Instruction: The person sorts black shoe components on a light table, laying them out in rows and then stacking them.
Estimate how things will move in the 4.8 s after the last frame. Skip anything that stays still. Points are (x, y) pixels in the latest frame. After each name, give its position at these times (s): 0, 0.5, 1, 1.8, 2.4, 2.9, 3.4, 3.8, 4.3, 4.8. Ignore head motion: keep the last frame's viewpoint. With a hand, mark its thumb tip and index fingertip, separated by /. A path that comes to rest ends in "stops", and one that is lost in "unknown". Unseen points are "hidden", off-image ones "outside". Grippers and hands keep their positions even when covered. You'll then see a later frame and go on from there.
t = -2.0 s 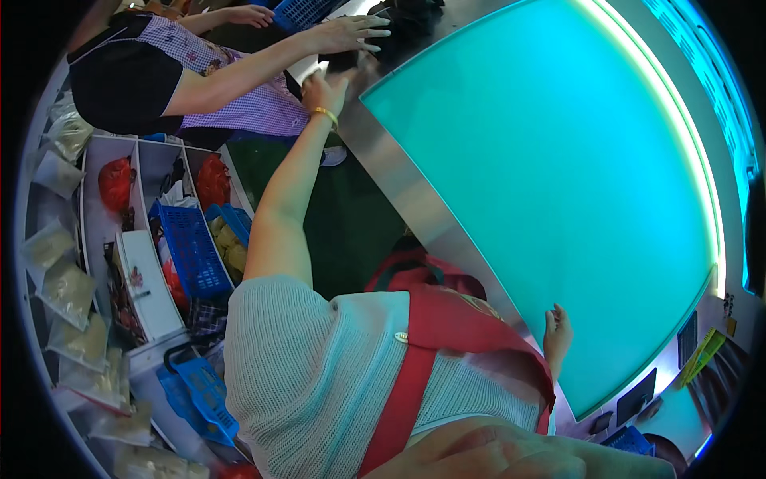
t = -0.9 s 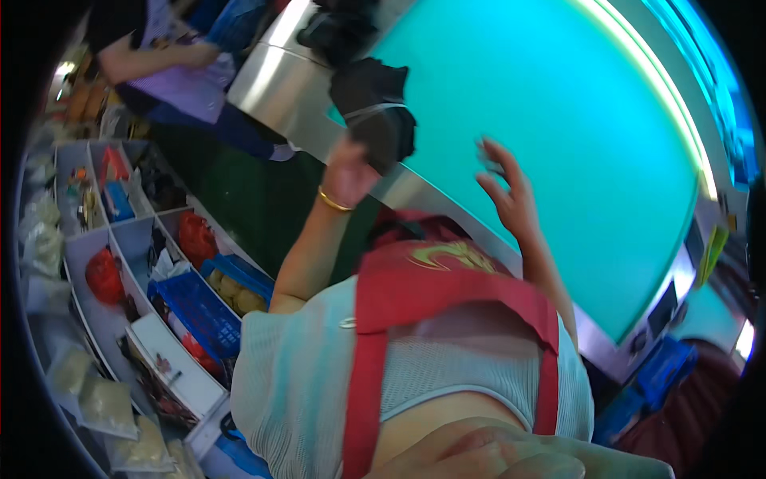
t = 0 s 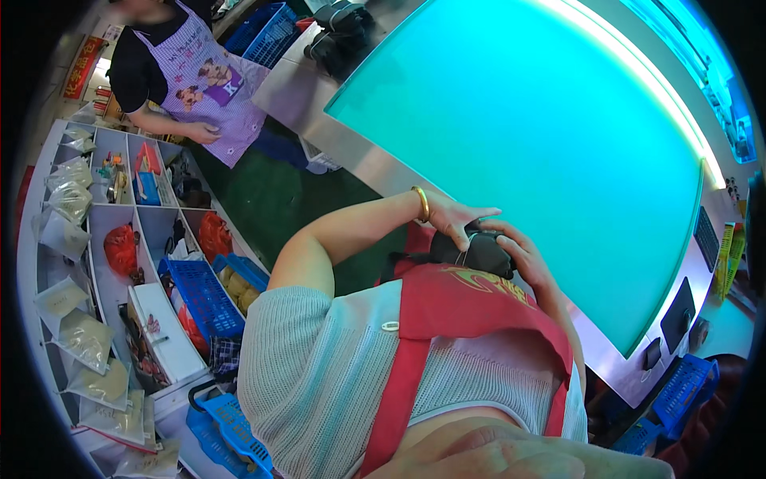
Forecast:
banded bundle of black shoe pieces: (475, 251) (484, 236) (488, 237) (489, 238) (495, 239) (459, 170) (485, 188) (378, 26) (291, 42) (315, 44)
left hand: (462, 259)/(499, 212) (456, 254)/(489, 231) (457, 250)/(484, 232) (467, 255)/(488, 233) (473, 259)/(494, 236) (436, 159)/(469, 166) (464, 176)/(491, 180) (413, 13)/(386, 11) (440, 143)/(461, 168) (306, 47)/(297, 63)
right hand: (498, 237)/(484, 225) (471, 209)/(482, 222) (494, 220)/(508, 236) (502, 248)/(522, 254) (508, 246)/(524, 257) (626, 268)/(627, 289) (641, 297)/(654, 291) (533, 188)/(533, 176) (537, 239)/(539, 236) (471, 115)/(474, 102)

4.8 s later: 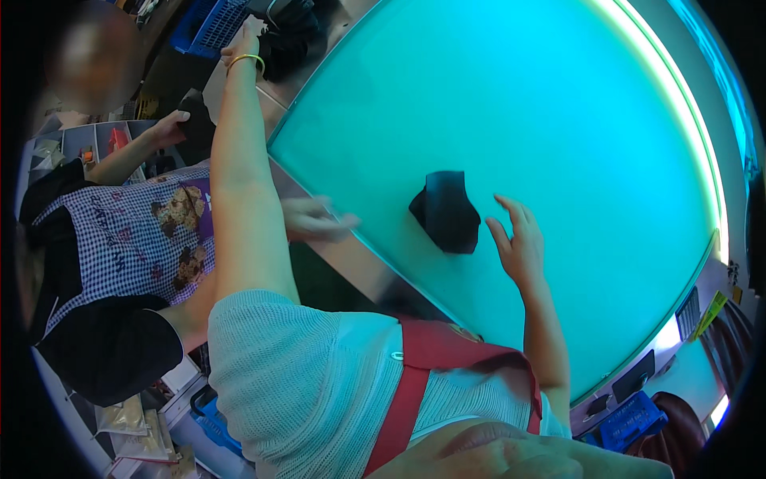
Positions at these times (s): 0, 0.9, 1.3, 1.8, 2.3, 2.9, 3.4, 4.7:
banded bundle of black shoe pieces: (278, 54) (330, 33) (330, 33) (330, 33) hidden hidden hidden hidden
stack of black shoe pieces: (446, 213) (561, 242) (616, 357) (616, 364) (638, 314) (690, 179) (689, 180) (617, 291)
left hand: (266, 58)/(256, 76) (536, 221)/(533, 201) (579, 335)/(616, 313) (576, 339)/(605, 322) (601, 303)/(617, 279) (668, 171)/(678, 142) (669, 174)/(673, 144) (565, 299)/(598, 257)
right hand: (487, 219)/(497, 197) (529, 241)/(544, 212) (588, 334)/(604, 312) (615, 334)/(612, 316) (625, 285)/(626, 280) (682, 150)/(677, 149) (684, 146)/(678, 145) (596, 275)/(608, 260)

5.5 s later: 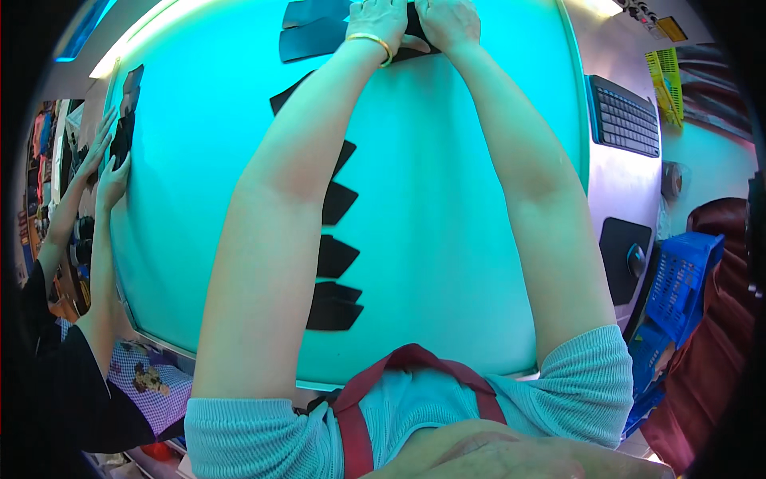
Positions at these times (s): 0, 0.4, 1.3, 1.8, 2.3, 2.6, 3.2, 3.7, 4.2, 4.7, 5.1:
stack of black shoe pieces: (413, 29) (416, 108) (509, 63) (515, 82) (495, 306) hidden hidden hidden hidden hidden hidden
black shoe piece: (333, 314) (333, 314) (333, 314) (333, 314) (333, 314) (329, 315) (337, 331) stops
black shoe piece: hidden hidden (439, 242) (443, 233) (437, 236) (427, 275) stops
left hand: (422, 48)/outside (423, 141)/(411, 71) (435, 262)/(435, 224) (433, 255)/(435, 218) (428, 242)/(428, 211) (364, 271)/(351, 258) (344, 322)/(336, 310) (307, 170)/(308, 164) (306, 35)/(308, 25) (355, 56)/(362, 45) (432, 180)/(438, 148)
right hand: (425, 2)/(428, 1) (420, 87)/(425, 65) (528, 53)/(524, 44) (503, 77)/(500, 59) (481, 309)/(493, 277) (439, 312)/(444, 276) (327, 296)/(326, 258) (335, 183)/(341, 143) (335, 37)/(340, 19) (420, 1)/outside (427, 42)/(424, 28)

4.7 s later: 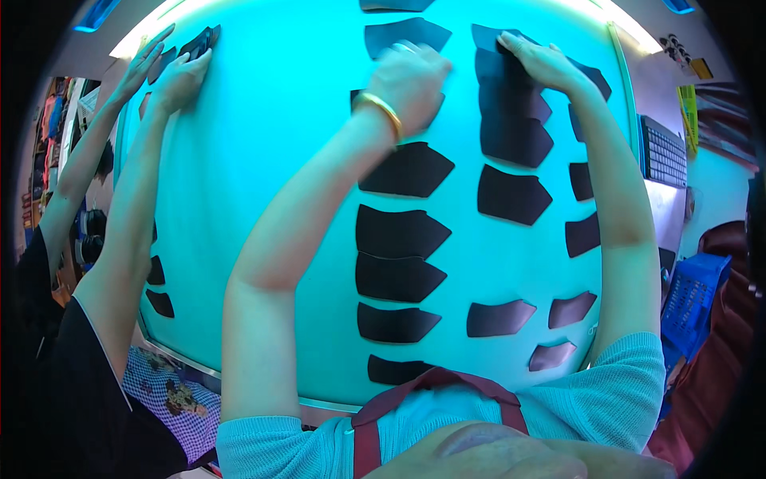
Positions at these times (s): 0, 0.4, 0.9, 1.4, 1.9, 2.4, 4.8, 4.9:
left hand: (440, 87)/(447, 75) (506, 225)/(515, 194) (488, 255)/(504, 234) (487, 325)/(503, 307) (461, 322)/(472, 314) (407, 328)/(406, 318) (421, 378)/(406, 386) (421, 378)/(406, 386)
right hand: (499, 32)/(492, 20) (506, 79)/(498, 61) (491, 185)/(497, 139) (561, 256)/(582, 219) (558, 191)/(572, 162) (407, 275)/(418, 259) (647, 261)/(665, 247) (647, 261)/(664, 248)

